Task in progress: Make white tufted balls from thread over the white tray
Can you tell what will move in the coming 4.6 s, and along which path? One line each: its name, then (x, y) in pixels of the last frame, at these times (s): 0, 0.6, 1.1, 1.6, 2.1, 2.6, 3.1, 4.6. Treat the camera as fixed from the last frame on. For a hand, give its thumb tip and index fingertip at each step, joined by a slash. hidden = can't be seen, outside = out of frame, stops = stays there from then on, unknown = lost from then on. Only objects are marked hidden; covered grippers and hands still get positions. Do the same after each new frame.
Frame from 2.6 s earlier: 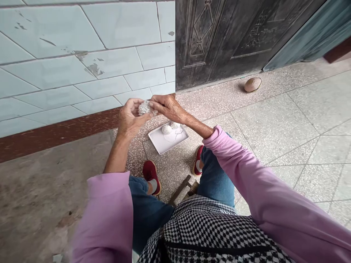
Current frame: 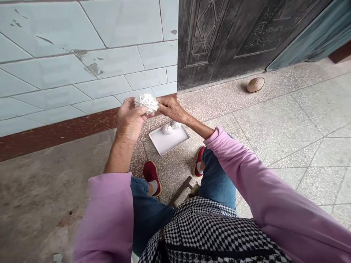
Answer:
white tufted thread ball: (146, 103) (146, 113) (141, 103) (154, 114) (139, 103) (158, 117) (138, 104) (152, 104)
left hand: (147, 106)/(136, 102) (156, 117)/(145, 107) (141, 107)/(132, 102) (159, 121)/(146, 108) (145, 106)/(133, 99) (157, 119)/(154, 111) (145, 105)/(128, 100) (151, 105)/(147, 100)

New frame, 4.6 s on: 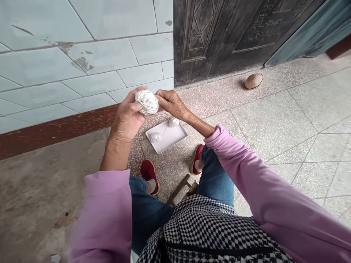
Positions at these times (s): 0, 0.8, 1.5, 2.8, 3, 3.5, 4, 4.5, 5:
white tufted thread ball: (147, 102) (148, 109) (149, 110) (148, 106) (137, 105) (154, 109) (134, 103) (158, 114) (134, 101)
left hand: (145, 103)/(141, 97) (149, 113)/(138, 103) (150, 112)/(145, 104) (146, 105)/(140, 100) (135, 100)/(123, 102) (157, 115)/(149, 103) (139, 101)/(119, 102) (160, 119)/(147, 109) (138, 99)/(123, 99)
right hand: (146, 93)/(160, 104) (140, 91)/(158, 103) (141, 92)/(159, 102) (144, 95)/(156, 105) (143, 115)/(150, 121) (149, 93)/(161, 101) (142, 117)/(152, 121) (147, 87)/(160, 100) (142, 112)/(152, 120)

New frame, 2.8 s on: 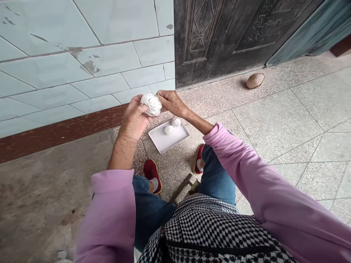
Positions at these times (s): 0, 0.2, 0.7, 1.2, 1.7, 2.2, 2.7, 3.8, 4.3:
white tufted thread ball: (151, 104) (140, 104) (157, 108) (138, 103) (160, 113) (137, 100) (162, 110) (161, 111) (138, 102)
left hand: (149, 103)/(143, 99) (139, 100)/(127, 102) (159, 114)/(152, 102) (142, 101)/(123, 101) (163, 117)/(150, 108) (141, 99)/(127, 99) (163, 116)/(153, 107) (163, 118)/(154, 106) (143, 99)/(125, 103)
right hand: (147, 94)/(158, 104) (146, 114)/(153, 120) (151, 92)/(163, 100) (145, 115)/(154, 119) (149, 86)/(162, 100) (145, 111)/(155, 119) (150, 92)/(161, 101) (153, 88)/(164, 100) (143, 113)/(156, 119)

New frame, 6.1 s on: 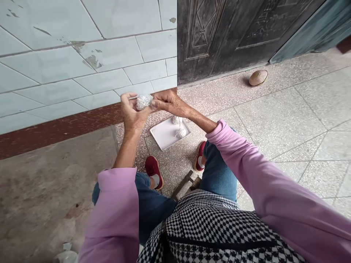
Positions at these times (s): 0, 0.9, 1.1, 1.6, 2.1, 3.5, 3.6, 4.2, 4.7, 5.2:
white tufted thread ball: (144, 102) (142, 99) (143, 101) (160, 106) (156, 106) (132, 94) (132, 96) (157, 106) (156, 105) (159, 109)
left hand: (156, 107)/(139, 99) (147, 101)/(133, 95) (153, 102)/(134, 97) (160, 104)/(158, 101) (157, 110)/(154, 96) (135, 96)/(125, 93) (137, 97)/(123, 94) (156, 107)/(157, 97) (156, 111)/(156, 98) (160, 112)/(160, 101)
right hand: (139, 103)/(157, 109) (150, 109)/(159, 114) (147, 109)/(158, 114) (146, 91)/(164, 97) (143, 90)/(161, 96) (146, 104)/(154, 112) (141, 112)/(153, 117) (145, 87)/(162, 95) (143, 87)/(161, 96) (146, 91)/(162, 98)

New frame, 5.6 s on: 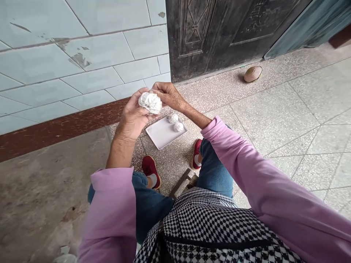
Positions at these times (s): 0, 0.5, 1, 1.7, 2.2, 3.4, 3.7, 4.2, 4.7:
white tufted thread ball: (150, 102) (131, 98) (146, 102) (141, 99) (141, 100) (146, 107) (147, 106) (137, 99) (141, 99)
left hand: (151, 105)/(146, 94) (137, 94)/(126, 94) (145, 104)/(139, 96) (146, 102)/(137, 95) (143, 101)/(138, 95) (143, 103)/(143, 104) (143, 104)/(145, 104) (141, 100)/(133, 98) (148, 102)/(144, 97)
right hand: (139, 86)/(156, 96) (138, 110)/(149, 114) (135, 88)/(150, 98) (142, 80)/(158, 94) (139, 80)/(157, 92) (138, 81)/(157, 95) (135, 82)/(154, 98) (141, 109)/(149, 116) (149, 100)/(156, 104)

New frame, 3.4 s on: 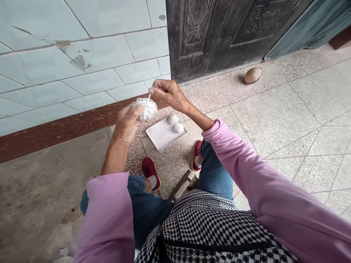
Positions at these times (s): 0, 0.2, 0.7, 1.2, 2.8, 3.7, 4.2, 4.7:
white tufted thread ball: (146, 109) (147, 108) (137, 101) (141, 101) (152, 120) (133, 94) (152, 104) (153, 97)
left hand: (143, 105)/(143, 106) (143, 106)/(145, 106) (141, 102)/(134, 99) (148, 103)/(144, 99) (162, 126)/(154, 113) (139, 97)/(131, 94) (152, 104)/(153, 103) (155, 95)/(152, 93)
right hand: (138, 83)/(157, 96) (136, 84)/(154, 100) (141, 111)/(149, 117) (149, 102)/(156, 105) (131, 108)/(155, 113) (129, 100)/(141, 111) (141, 86)/(160, 99) (152, 80)/(165, 95)

